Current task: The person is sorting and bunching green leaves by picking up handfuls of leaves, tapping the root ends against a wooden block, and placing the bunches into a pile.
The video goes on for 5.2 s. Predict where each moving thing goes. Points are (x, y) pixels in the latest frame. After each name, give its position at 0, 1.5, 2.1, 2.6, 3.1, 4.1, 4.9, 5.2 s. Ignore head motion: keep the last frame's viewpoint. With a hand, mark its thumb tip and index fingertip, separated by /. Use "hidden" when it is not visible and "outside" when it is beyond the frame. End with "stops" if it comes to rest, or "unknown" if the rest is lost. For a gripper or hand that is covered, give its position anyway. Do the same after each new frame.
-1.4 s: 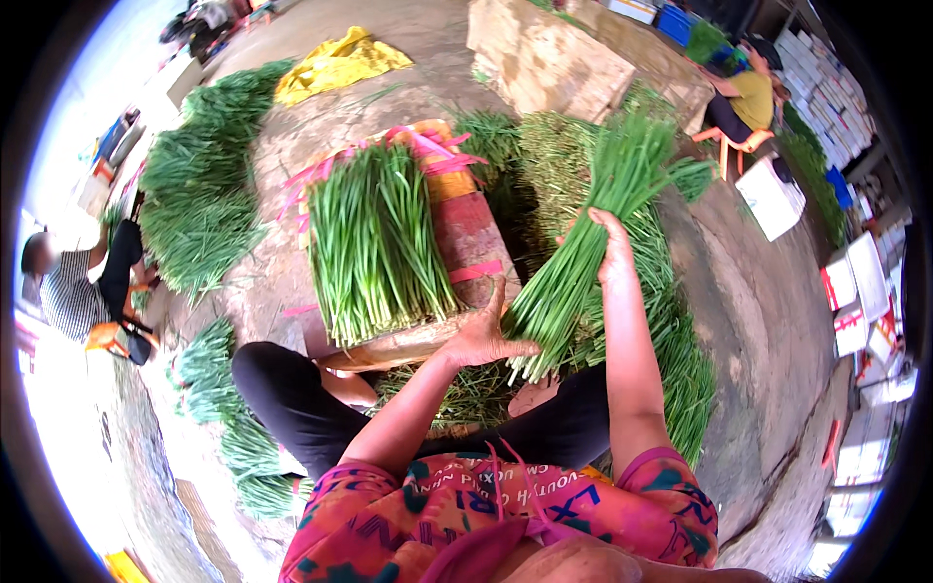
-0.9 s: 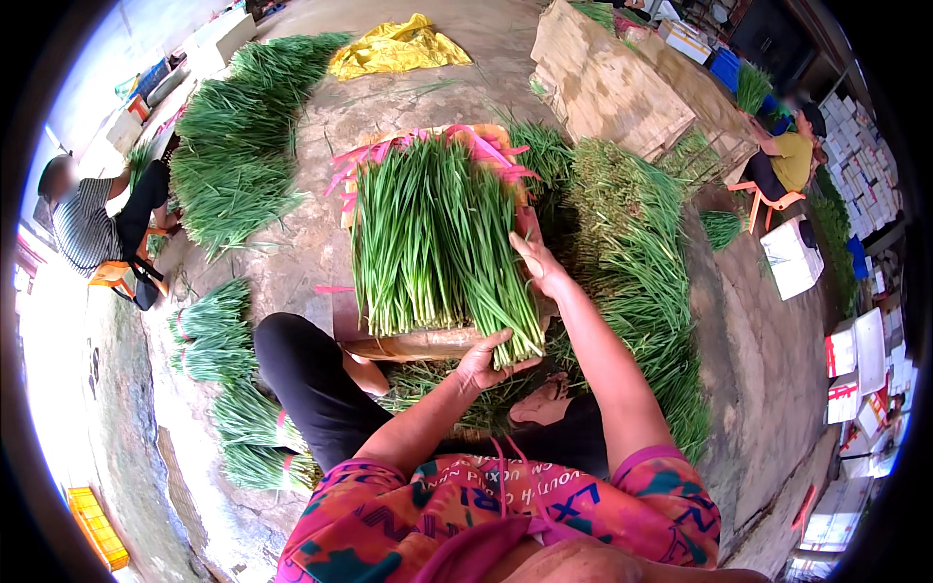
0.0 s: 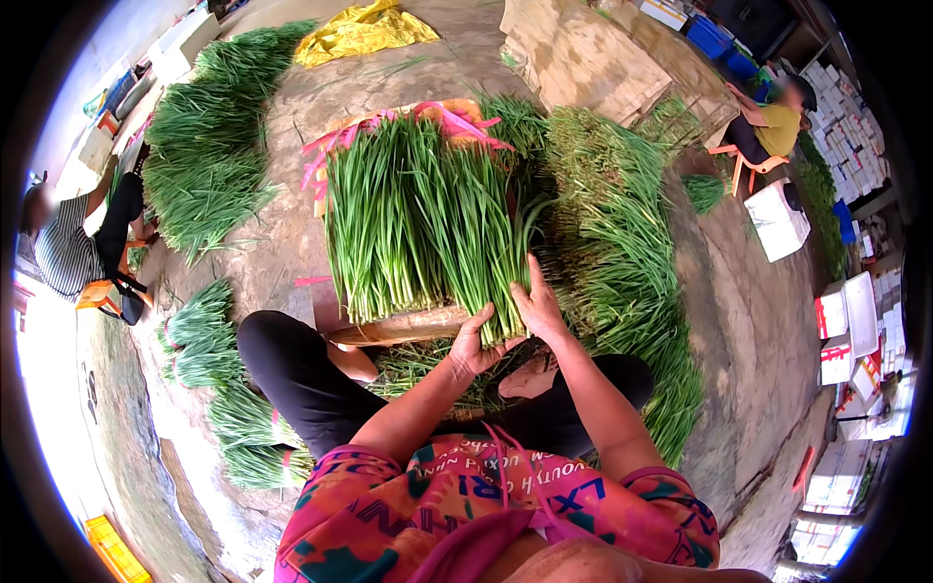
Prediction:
bunch of long green leaves: (478, 245) (482, 249) (479, 250) (477, 249) (474, 242) (483, 254) (485, 266) (479, 264)
left hand: (490, 305)/(508, 301) (499, 331)/(511, 317) (495, 334)/(508, 320) (495, 329)/(502, 313) (501, 324)/(499, 309) (492, 353)/(498, 339) (462, 363)/(471, 351) (452, 358)/(459, 349)
right hand: (515, 282)/(535, 252) (551, 237)/(545, 231) (523, 268)/(524, 263) (540, 272)/(543, 272) (553, 307)/(552, 305) (495, 213)/(492, 202) (526, 245)/(533, 253) (526, 366)/(535, 359)

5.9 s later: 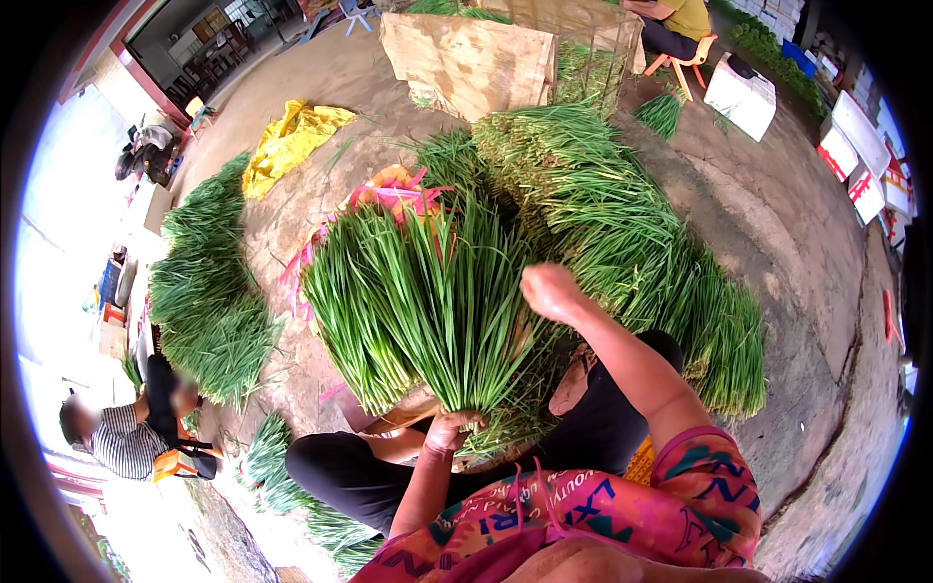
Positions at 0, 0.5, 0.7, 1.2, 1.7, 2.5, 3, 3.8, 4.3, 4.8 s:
bunch of long green leaves: (464, 313) (462, 326) (464, 326) (474, 333) (458, 325) (456, 327) (458, 329) (466, 340) stops
left hand: (472, 417)/(477, 412) (475, 428)/(476, 412) (479, 433)/(479, 420) (478, 438)/(478, 422) (467, 437)/(464, 422) (463, 449)/(464, 429) (464, 451)/(463, 430) (466, 451)/(464, 432) (465, 453)/(463, 432) (469, 445)/(465, 430)
right hand: (531, 286)/(535, 296) (535, 277)/(530, 280) (531, 244)/(526, 247) (499, 274)/(500, 271) (526, 390)/(518, 389) (486, 259)/(482, 254) (483, 257)/(482, 255) (503, 228)/(500, 229) (464, 251)/(470, 256) (496, 237)/(506, 239)

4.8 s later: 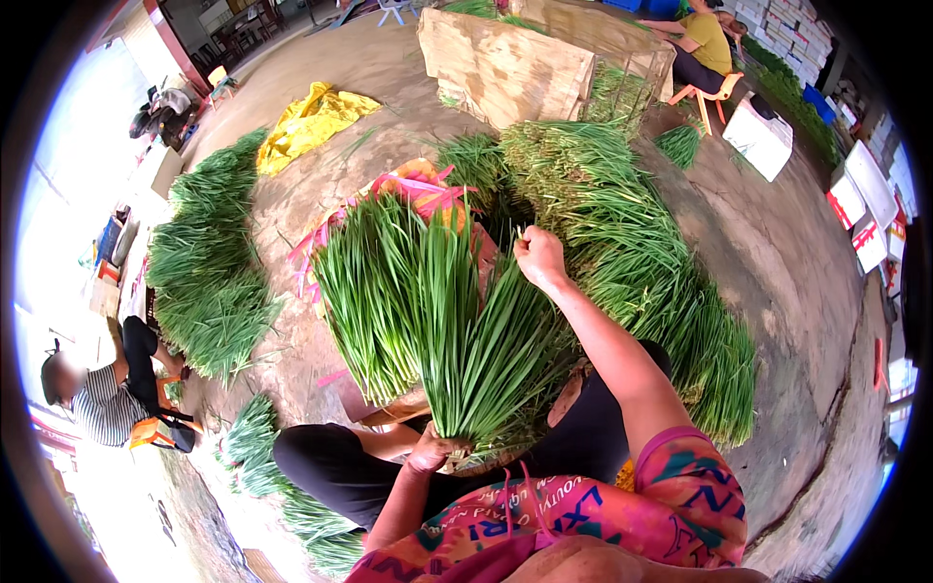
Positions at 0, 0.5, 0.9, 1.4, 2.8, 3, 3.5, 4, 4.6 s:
bunch of long green leaves: (475, 341) (483, 340) (489, 352) (489, 357) (451, 322) (468, 336) (476, 341) (480, 296) (582, 321)
left hand: (469, 445)/(467, 430) (464, 459)/(467, 435) (464, 467)/(463, 455) (471, 469)/(472, 454) (456, 432)/(457, 414) (461, 445)/(461, 426) (470, 450)/(473, 427) (481, 410)/(479, 364) (546, 393)/(537, 334)
right hand: (519, 242)/(527, 246) (538, 207)/(527, 206) (499, 238)/(506, 250) (517, 239)/(518, 244) (538, 387)/(527, 389) (523, 266)/(516, 255) (541, 268)/(545, 275) (533, 433)/(515, 417) (596, 347)/(547, 331)

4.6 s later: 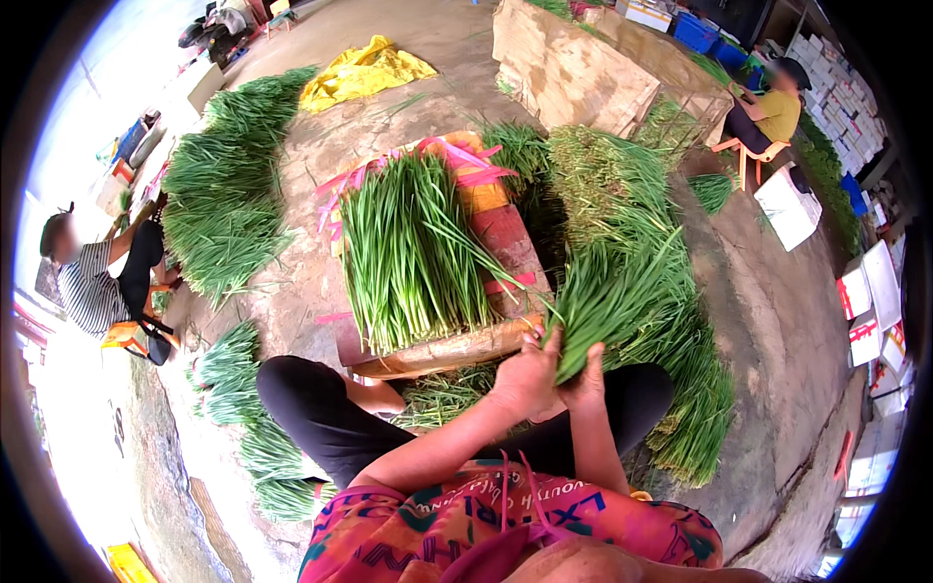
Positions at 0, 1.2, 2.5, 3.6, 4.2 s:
bunch of long green leaves: (595, 318) (561, 179) (625, 221) (621, 242) (599, 243)
left hand: (545, 378)/(550, 319) (565, 241)/(544, 178) (531, 268)/(524, 247) (512, 282)/(520, 285) (541, 350)/(514, 295)
right hand: (603, 345)/(558, 320) (524, 235)/(532, 201) (631, 230)/(606, 202) (636, 237)/(606, 217) (611, 245)/(576, 225)

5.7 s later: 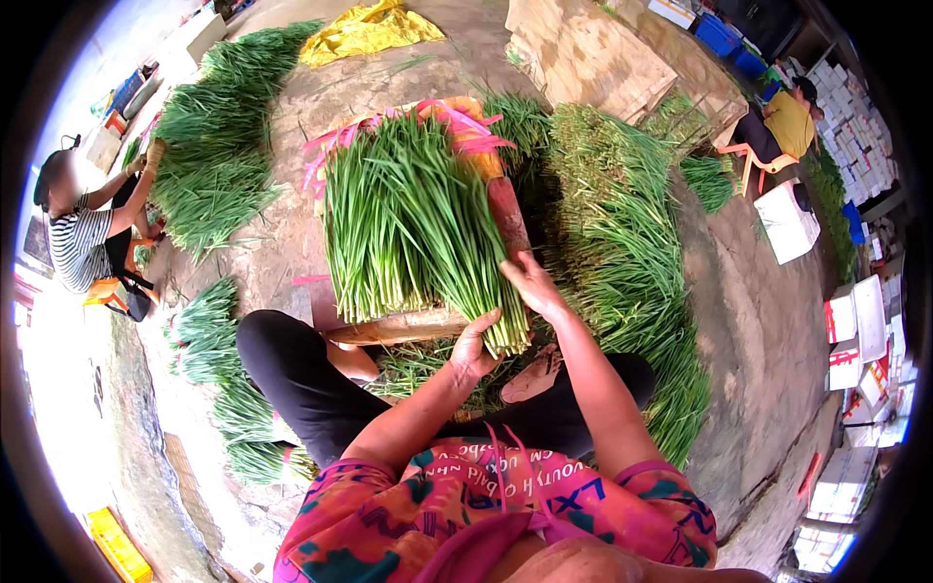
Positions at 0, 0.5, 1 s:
bunch of long green leaves: (461, 248) (465, 233) (463, 226)
left hand: (497, 308)/(513, 302) (511, 311)/(522, 302) (507, 330)/(508, 320)
right hand: (506, 264)/(526, 248) (523, 311)/(523, 301) (476, 265)/(468, 253)

